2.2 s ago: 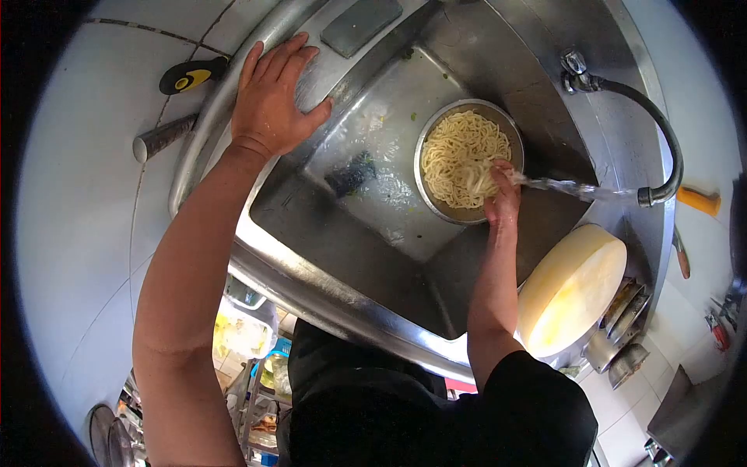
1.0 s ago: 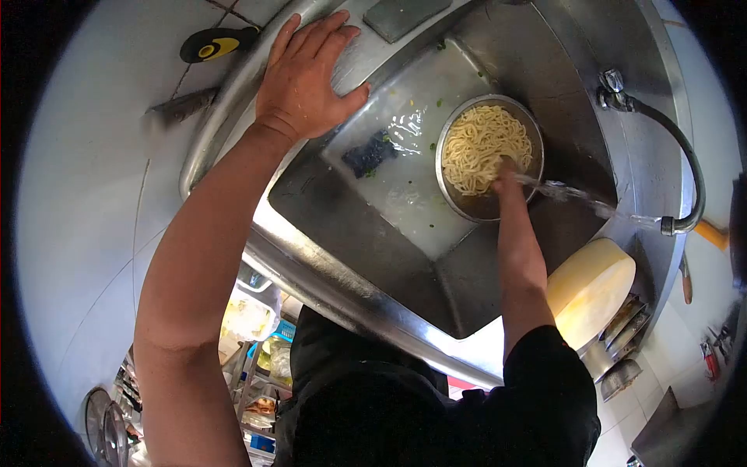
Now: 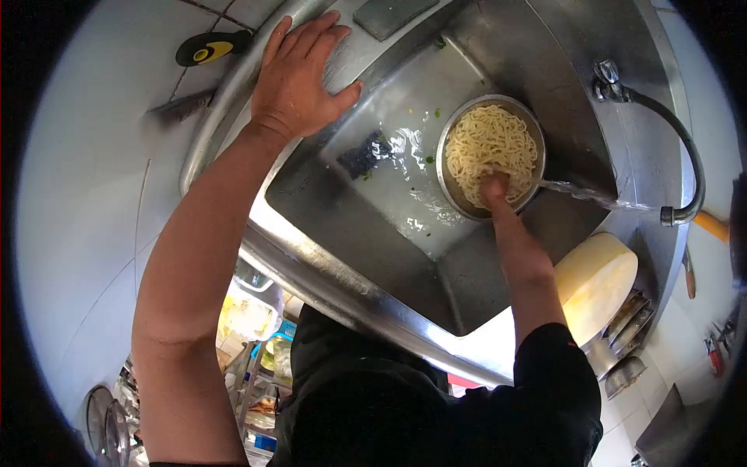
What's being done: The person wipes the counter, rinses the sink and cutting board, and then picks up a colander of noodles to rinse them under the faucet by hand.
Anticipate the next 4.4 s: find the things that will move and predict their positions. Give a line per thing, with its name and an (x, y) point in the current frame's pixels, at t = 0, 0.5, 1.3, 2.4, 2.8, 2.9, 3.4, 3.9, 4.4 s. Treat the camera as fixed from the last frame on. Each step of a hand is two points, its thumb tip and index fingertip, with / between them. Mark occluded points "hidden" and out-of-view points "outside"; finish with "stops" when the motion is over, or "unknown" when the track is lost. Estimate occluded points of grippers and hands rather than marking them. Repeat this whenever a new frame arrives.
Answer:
round metal colander: (490, 158) (490, 158) (490, 158) (490, 158) (490, 158) (490, 158) (490, 158) (505, 160) (518, 170)
pile of pale yellow noodles: (490, 152) (485, 151) (480, 152) (470, 165) (475, 165) (472, 169) (478, 157) stops
right hand: (483, 177)/(490, 167) (486, 164)/(509, 148) (481, 150)/(494, 113) (486, 131)/(495, 124) (466, 168)/(477, 141) (470, 169)/(482, 147) (460, 175)/(479, 149) (505, 204)/(515, 209) (469, 201)/(465, 196)

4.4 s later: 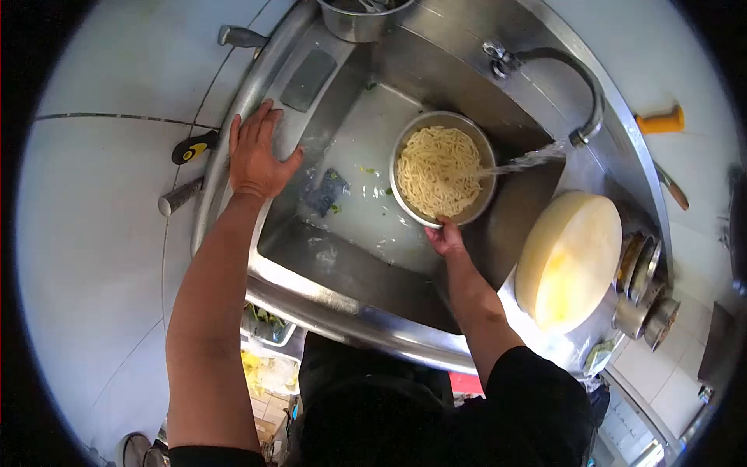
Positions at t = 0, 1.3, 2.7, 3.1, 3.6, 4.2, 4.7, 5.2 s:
round metal colander: (442, 170) (693, 365) (602, 287) (631, 248) (649, 250) (679, 272) (644, 245) (682, 305)
pile of pale yellow noodles: (439, 172) (554, 225) (465, 188) (483, 168) (475, 159) (486, 160) (482, 172) (498, 209)
left hand: (294, 148)/(280, 111) (510, 153)/(501, 151) (418, 248)/(423, 234) (430, 234)/(436, 215) (426, 224)/(430, 208) (450, 234)/(452, 216) (437, 225)/(440, 210) (452, 242)/(456, 234)
right hand: (438, 214)/(434, 211) (563, 313)/(559, 295) (484, 191)/(492, 159) (507, 154)/(519, 119) (507, 161)/(509, 132) (499, 184)/(514, 143) (488, 220)/(482, 174) (504, 127)/(476, 137)

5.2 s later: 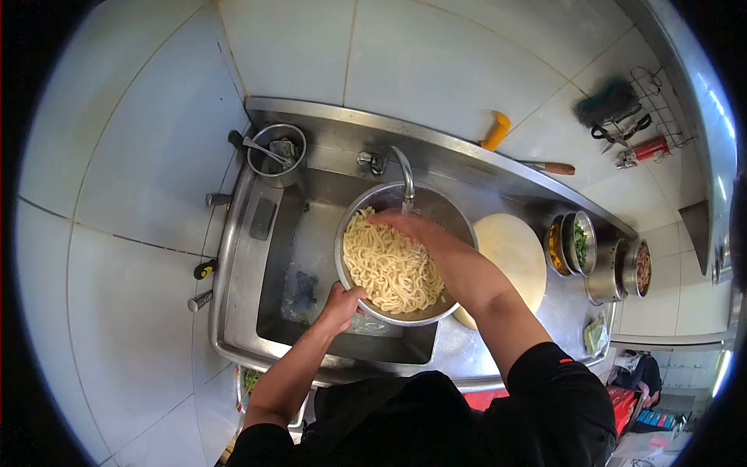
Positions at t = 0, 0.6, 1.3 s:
round metal colander: (405, 253) (397, 250) (483, 310)
pile of pale yellow noodles: (391, 262) (390, 256) (475, 312)
left hand: (366, 291)/(371, 287) (348, 289)/(353, 279) (348, 185)/(363, 193)
right hand: (371, 212)/(366, 223) (460, 248)/(468, 235) (477, 363)/(473, 348)

